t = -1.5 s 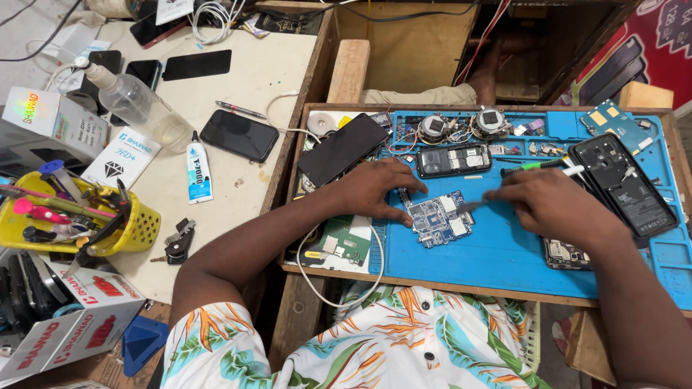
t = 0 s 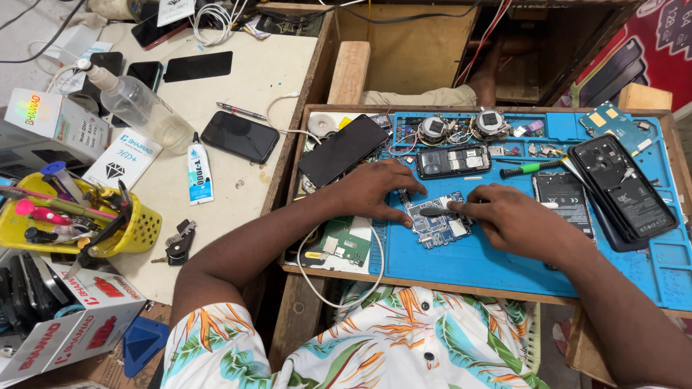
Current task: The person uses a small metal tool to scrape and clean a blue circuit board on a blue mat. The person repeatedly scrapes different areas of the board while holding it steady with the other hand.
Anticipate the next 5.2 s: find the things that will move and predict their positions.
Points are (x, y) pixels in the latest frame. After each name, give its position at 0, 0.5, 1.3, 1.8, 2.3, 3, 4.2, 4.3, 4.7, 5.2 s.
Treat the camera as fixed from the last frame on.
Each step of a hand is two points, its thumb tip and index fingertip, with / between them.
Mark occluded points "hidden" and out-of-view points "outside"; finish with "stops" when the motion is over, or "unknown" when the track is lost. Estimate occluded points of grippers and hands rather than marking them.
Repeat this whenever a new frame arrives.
small gray scraping tool: (441, 212) (454, 202) (454, 196) (452, 197) (465, 209) (462, 200) (458, 201) (441, 220) (439, 215) (459, 201)
left hand: (408, 229)/(422, 193) (409, 229)/(422, 193) (412, 230)/(431, 198) (413, 229)/(436, 187) (410, 240)/(438, 194) (408, 240)/(436, 194) (407, 240)/(437, 194) (407, 242)/(437, 194) (406, 240)/(440, 189) (407, 241)/(438, 186)
right hand: (484, 223)/(450, 205) (492, 221)/(454, 199) (497, 218)/(462, 193) (497, 218)/(458, 197) (491, 226)/(453, 206) (504, 219)/(469, 198) (489, 220)/(456, 198) (479, 233)/(452, 215) (486, 226)/(450, 207) (497, 220)/(461, 203)

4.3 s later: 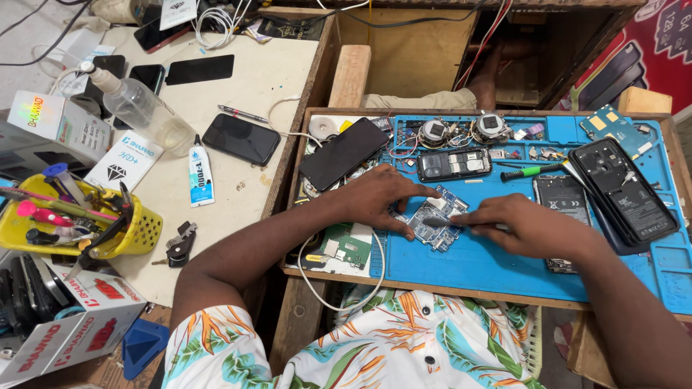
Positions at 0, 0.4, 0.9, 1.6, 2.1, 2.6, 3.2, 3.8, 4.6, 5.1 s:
small gray scraping tool: (443, 223) (442, 217) (462, 204) (461, 206) (465, 213) (455, 194) (459, 201) (445, 211) (449, 224) (457, 238)
left hand: (410, 244)/(440, 196) (408, 242)/(443, 191) (409, 243)/(440, 188) (409, 245)/(444, 180) (409, 243)/(443, 172) stops
right hand: (482, 236)/(454, 218) (488, 228)/(453, 209) (500, 223)/(464, 205) (488, 223)/(462, 206) (485, 226)/(461, 210) (496, 220)/(464, 192) (500, 220)/(465, 201) (484, 226)/(450, 205) (491, 235)/(455, 223) (496, 243)/(466, 228)

